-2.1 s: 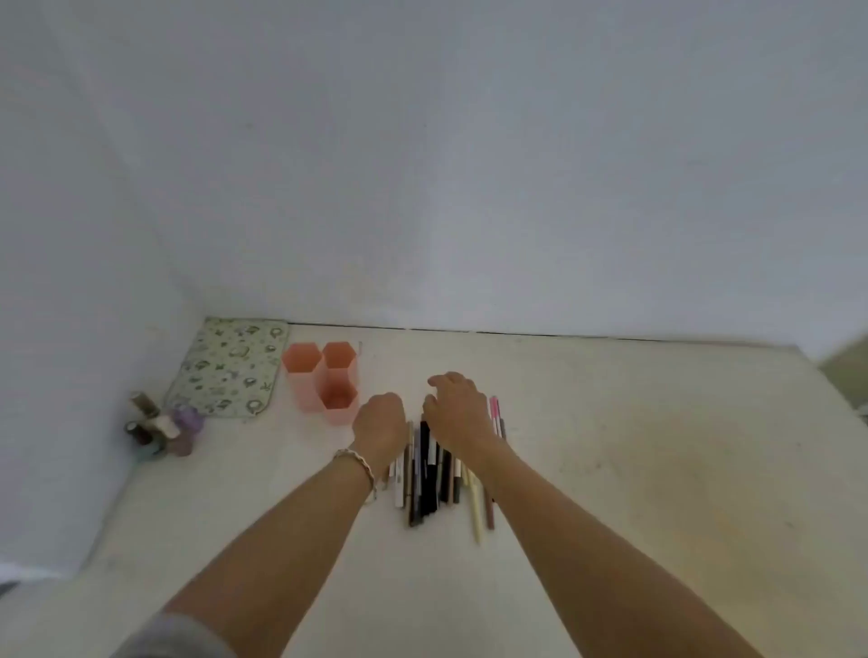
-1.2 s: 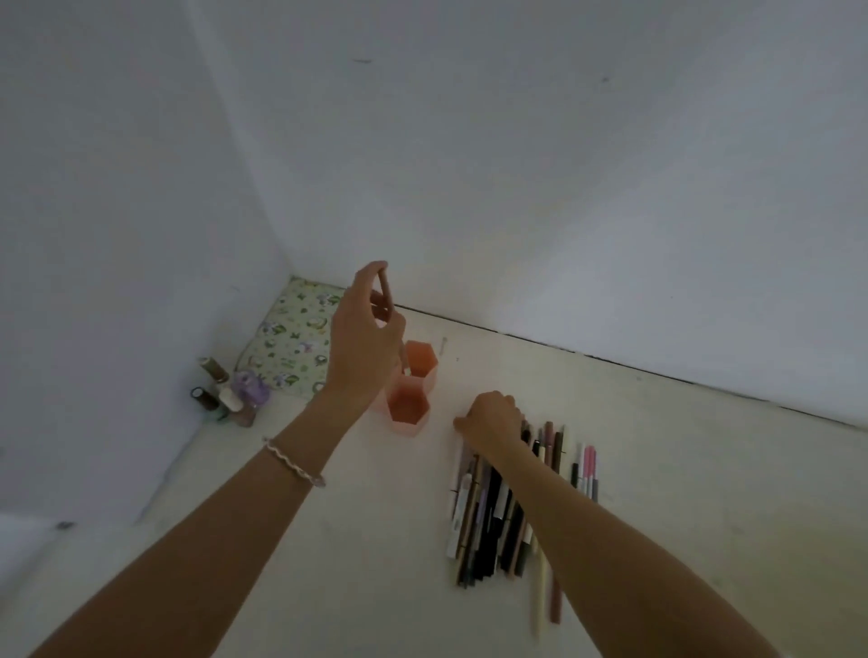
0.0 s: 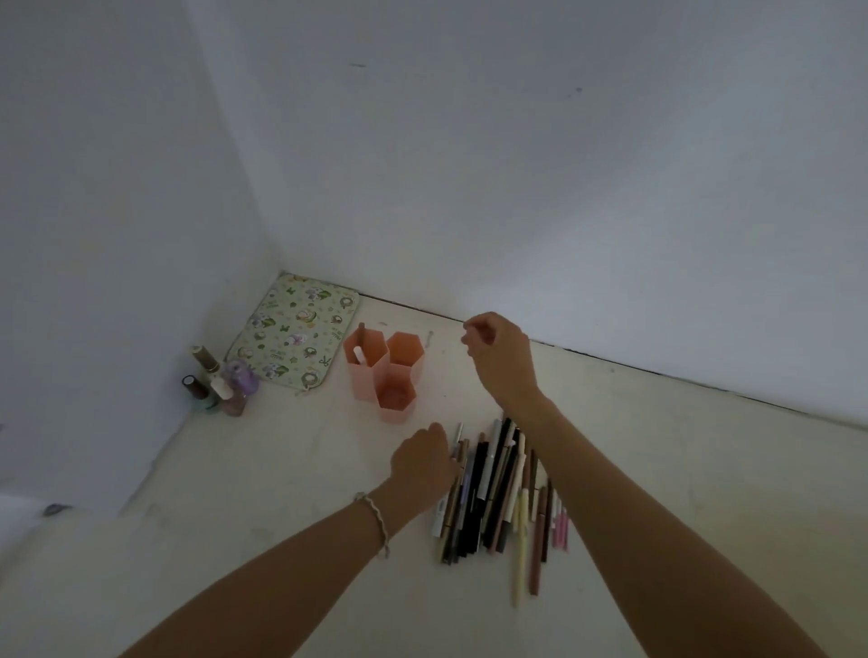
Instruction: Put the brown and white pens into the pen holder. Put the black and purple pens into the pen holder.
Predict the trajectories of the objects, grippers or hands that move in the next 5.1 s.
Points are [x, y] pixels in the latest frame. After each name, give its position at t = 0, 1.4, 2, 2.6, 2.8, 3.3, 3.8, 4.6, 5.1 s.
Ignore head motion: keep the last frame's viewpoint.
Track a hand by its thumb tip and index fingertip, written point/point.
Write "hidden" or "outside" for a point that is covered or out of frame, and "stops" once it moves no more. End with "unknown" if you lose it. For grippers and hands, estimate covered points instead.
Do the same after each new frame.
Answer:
gray pen with pale cap: [454, 509] [436, 326] hidden hidden hidden hidden hidden hidden hidden
rosy brown pen: hidden [446, 487] [446, 487] [444, 442] [420, 378] [337, 303] hidden hidden hidden
slim beige banded pen: hidden [449, 502] [449, 502] [449, 502] [449, 502] [453, 377] [381, 339] hidden hidden
dark pen with silver cap: hidden hidden hidden [443, 509] [443, 509] [443, 509] [443, 509] [435, 437] [404, 378]
light purple pen: hidden [460, 501] [460, 501] [460, 501] [460, 501] [460, 501] [460, 501] [460, 501] [464, 449]
left hand: [452, 453]/[442, 441] [348, 331]/[348, 310] [411, 417]/[422, 414] [452, 415]/[449, 391] [423, 349]/[418, 311] [340, 307]/[342, 284] [306, 360]/[309, 347] [436, 414]/[432, 388] [397, 350]/[387, 314]
right hand: [473, 331]/[464, 329] [484, 284]/[488, 277] [445, 325]/[436, 304] [487, 395]/[480, 395] [458, 433]/[467, 429] [496, 330]/[492, 333] [407, 320]/[404, 319] [478, 416]/[485, 431] [462, 406]/[468, 422]

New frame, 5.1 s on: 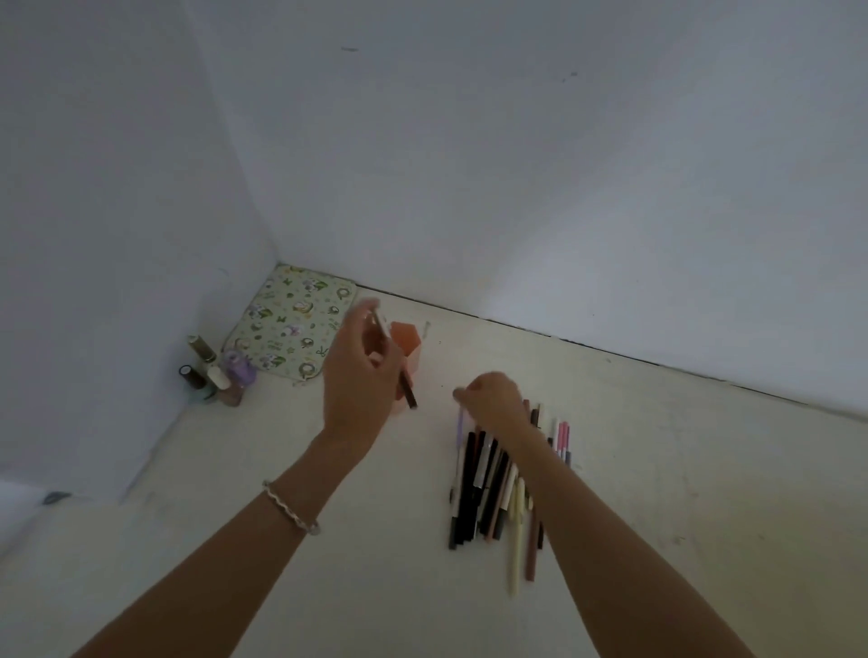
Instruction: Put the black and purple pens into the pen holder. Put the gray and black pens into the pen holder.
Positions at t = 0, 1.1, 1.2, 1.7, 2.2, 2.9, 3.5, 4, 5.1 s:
white pen with gray cap: [454, 505] [454, 505] [454, 505] [407, 408] [323, 290] hidden hidden hidden hidden
black pen: [467, 488] [467, 488] [467, 488] [460, 494] [457, 428] [374, 299] hidden hidden hidden
thick silver-gray pen: hidden hidden [481, 457] [481, 457] [481, 457] [481, 457] [481, 457] [476, 419] [317, 280]
thin reddish-brown pen: hidden [464, 488] [464, 488] [464, 488] [464, 488] [464, 488] [464, 488] hidden [487, 360]
left hand: [392, 338]/[382, 302] [367, 402]/[364, 400] [412, 430]/[389, 423] [419, 388]/[421, 349] [334, 299]/[311, 260] [307, 362]/[315, 347] [460, 448]/[458, 444] [474, 436]/[463, 409] [330, 286]/[281, 232]
right hand: [458, 395]/[464, 411] [420, 324]/[415, 293] [453, 334]/[443, 310] [472, 425]/[470, 415] [472, 383]/[474, 375] [410, 291]/[410, 273] [497, 334]/[480, 314] [538, 371]/[517, 363] [509, 319]/[511, 306]

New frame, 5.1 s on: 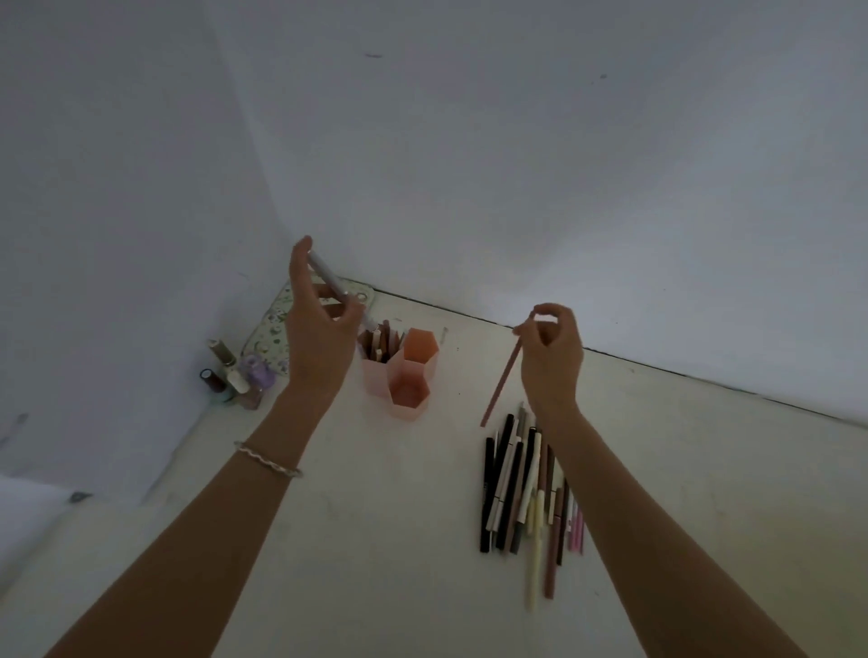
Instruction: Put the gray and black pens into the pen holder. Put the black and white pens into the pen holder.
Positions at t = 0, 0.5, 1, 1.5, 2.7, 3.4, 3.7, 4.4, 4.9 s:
thick silver-gray pen: [336, 288] [368, 354] stops
thin reddish-brown pen: [507, 370] [434, 294] [395, 330] [395, 330] [395, 330] hidden hidden hidden hidden
glossy black pen: [503, 454] [503, 452] [504, 449] [504, 447] [350, 309] hidden hidden hidden hidden
thin gray pen: [513, 461] [513, 461] [513, 461] [513, 461] [505, 368] hidden hidden hidden hidden
black pen: [487, 495] [487, 495] [487, 495] [487, 495] [487, 495] [487, 495] [487, 495] [470, 385] [429, 273]
slim silver-white banded pen: hidden hidden hidden hidden [482, 477] [482, 477] [482, 477] [497, 485] [515, 371]
left hand: [349, 293]/[301, 239] [316, 321]/[313, 290] [429, 384]/[437, 375] [492, 445]/[485, 423] [328, 277]/[319, 257] [319, 326]/[319, 287] [456, 403]/[460, 394] [468, 379]/[460, 316] [415, 261]/[396, 220]
right hand: [530, 328]/[532, 314] [480, 267]/[489, 253] [476, 327]/[467, 306] [546, 382]/[527, 369] [545, 329]/[540, 328] [404, 331]/[394, 319] [500, 334]/[485, 308] [506, 411]/[510, 411] [548, 323]/[546, 317]

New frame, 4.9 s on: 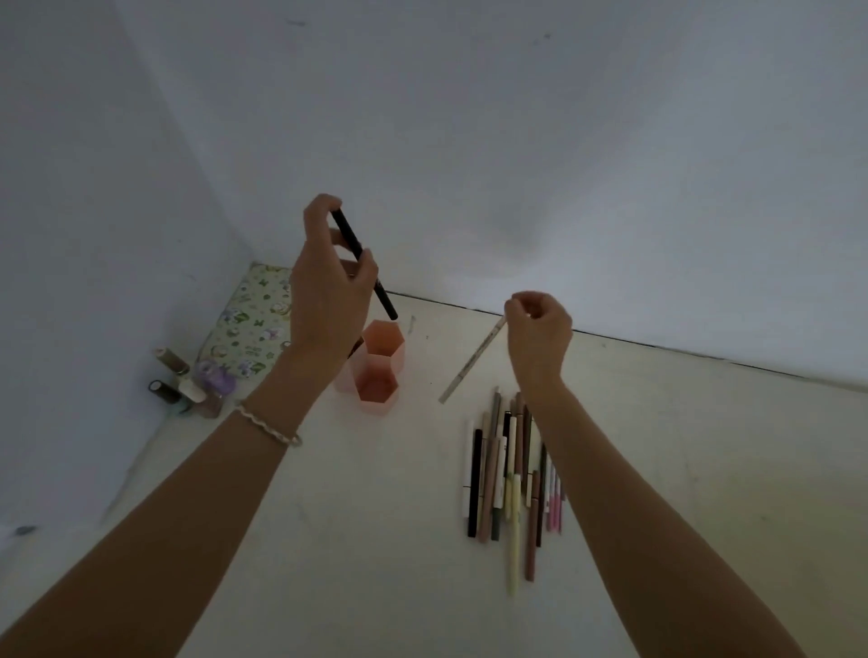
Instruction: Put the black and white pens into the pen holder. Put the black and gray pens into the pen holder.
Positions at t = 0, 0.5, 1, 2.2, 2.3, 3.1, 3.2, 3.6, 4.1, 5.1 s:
black pen: [364, 263] [379, 317] stops
slim silver-white banded pen: [473, 360] [440, 296] hidden [379, 299] [379, 299] [379, 299] [379, 299] [379, 299] [379, 299] hidden
white pen with thin dark band: [467, 472] [467, 472] [467, 472] [434, 340] [435, 344] [368, 327] [368, 327] hidden hidden hidden
slim beige pen: hidden [480, 458] [480, 458] hidden hidden [450, 314] [427, 312] [394, 306] stops
black pen: [475, 483] [475, 483] [475, 483] [475, 483] [475, 483] [475, 483] [475, 483] [475, 483] [430, 421] [383, 327]
gray pen: [492, 427] [492, 427] [492, 427] [492, 427] [492, 427] [492, 427] [492, 427] [492, 427] [492, 427] [453, 301]
left hand: [367, 249]/[341, 207] [345, 224]/[340, 215] [409, 323]/[413, 311] [434, 315]/[437, 284] [437, 319]/[440, 289] [360, 274]/[362, 252] [340, 263]/[343, 232] [411, 356]/[413, 353] [438, 403]/[434, 371] [370, 285]/[364, 272]
right hand: [512, 305]/[510, 298] [493, 264]/[493, 252] [469, 305]/[466, 274] [492, 414]/[490, 412] [491, 416]/[488, 418] [486, 281]/[483, 282] [469, 275]/[465, 274] [446, 298]/[445, 276] [503, 354]/[499, 337] [455, 305]/[486, 265]

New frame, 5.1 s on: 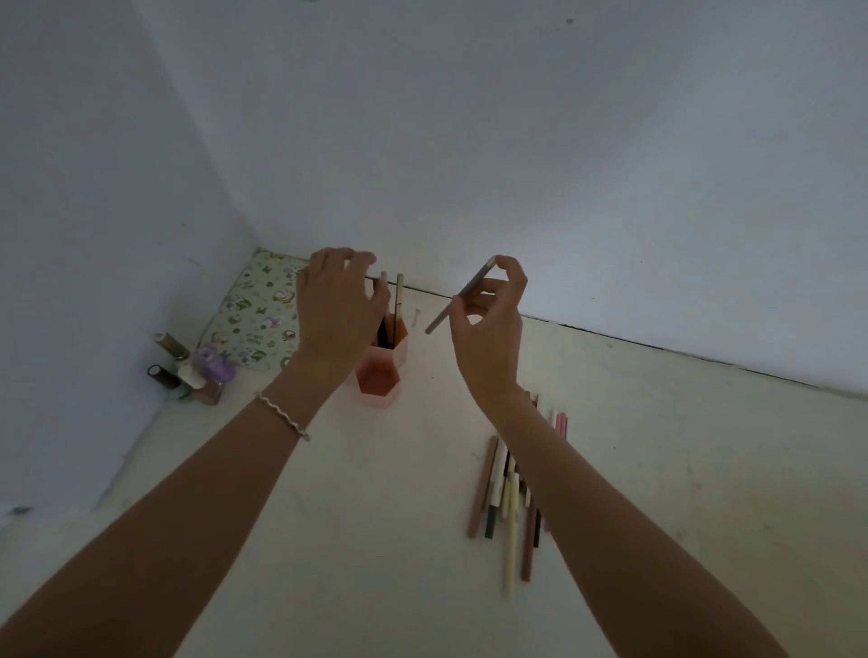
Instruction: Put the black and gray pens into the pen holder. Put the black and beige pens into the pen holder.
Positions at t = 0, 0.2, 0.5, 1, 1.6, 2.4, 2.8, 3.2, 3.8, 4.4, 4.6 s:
gray pen: [460, 296] [419, 300] [405, 312] [405, 312] [405, 312] [405, 312] hidden hidden hidden hidden hidden
pinkish-tan pen: [483, 487] [483, 487] [483, 487] [467, 414] [454, 355] [381, 319] stops
white pen with beige cap: hidden hidden hidden [504, 439] [471, 460] [483, 324] [405, 304] [398, 307] stops
white pen with gray cap: [496, 488] [496, 488] [496, 488] [496, 488] [496, 488] [496, 488] [496, 488] [485, 501] [462, 367] [382, 301] hidden
black pen with beige cap: hidden hidden hidden [508, 463] [508, 463] [508, 463] [508, 463] [508, 463] [504, 463] [480, 322] [435, 303]
left hand: [374, 277]/[369, 263] [351, 263]/[353, 233] [440, 342]/[442, 335] [480, 440]/[475, 425] [456, 340]/[459, 300] [369, 264]/[360, 248] [384, 302]/[387, 296] [494, 445]/[483, 420] [449, 337]/[450, 300] [371, 291]/[370, 270] [351, 284]/[358, 246]
right hand: [461, 300]/[494, 260] [416, 308]/[433, 271] [474, 330]/[468, 294] [547, 367]/[535, 345] [501, 392]/[502, 398] [526, 288]/[527, 276] [426, 309]/[417, 291] [547, 335]/[532, 314] [511, 408]/[510, 403] [512, 289]/[504, 277] [470, 282]/[464, 270]

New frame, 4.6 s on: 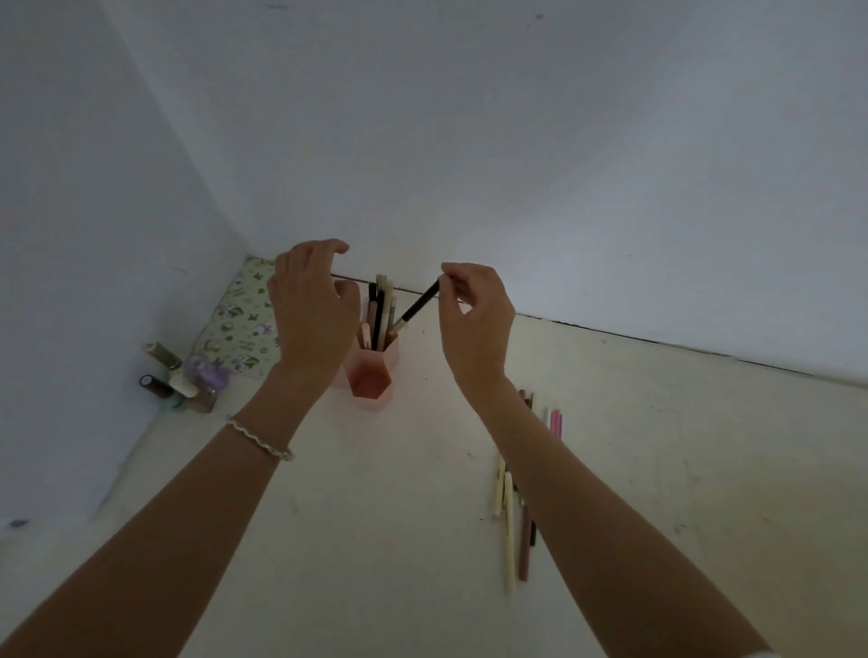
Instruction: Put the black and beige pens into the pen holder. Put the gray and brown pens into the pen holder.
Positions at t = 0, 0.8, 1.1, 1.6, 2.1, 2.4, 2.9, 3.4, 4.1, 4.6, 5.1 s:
black pen with beige cap: [419, 304] [394, 328] stops
cream pen: [499, 486] [479, 437] [474, 424] [458, 442] [352, 307] [359, 317] [367, 329] [373, 339] [373, 339] [373, 339] hidden
pale yellow pen: [510, 533] [510, 533] [510, 533] [512, 542] [476, 359] [441, 314] [410, 328] [385, 339] [385, 339] [385, 339] hidden
gray pen with pale pink cap: hidden hidden [500, 474] [500, 474] [500, 474] [500, 474] [500, 474] [467, 406] [413, 335] hidden hidden
mauve-brown pen: [517, 437] [517, 437] [517, 437] [517, 437] [517, 437] [517, 437] [517, 437] [517, 437] [501, 393] [434, 315] hidden
left hand: [336, 288]/[341, 250] [499, 451]/[492, 421] [484, 419]/[466, 360] [465, 433]/[453, 373] [352, 289]/[332, 243] [356, 287]/[358, 279] [355, 314]/[362, 294] [457, 427]/[454, 400] [414, 318]/[385, 254] [356, 270]/[354, 261] [363, 298]/[371, 281]
right hand: [455, 282]/[448, 270] [569, 356]/[551, 345] [539, 398]/[524, 390] [509, 491]/[512, 478] [492, 338]/[510, 311] [454, 307]/[471, 280] [428, 339]/[412, 295] [554, 376]/[546, 350] [518, 347]/[519, 345] [480, 284]/[486, 279] [432, 309]/[428, 288]

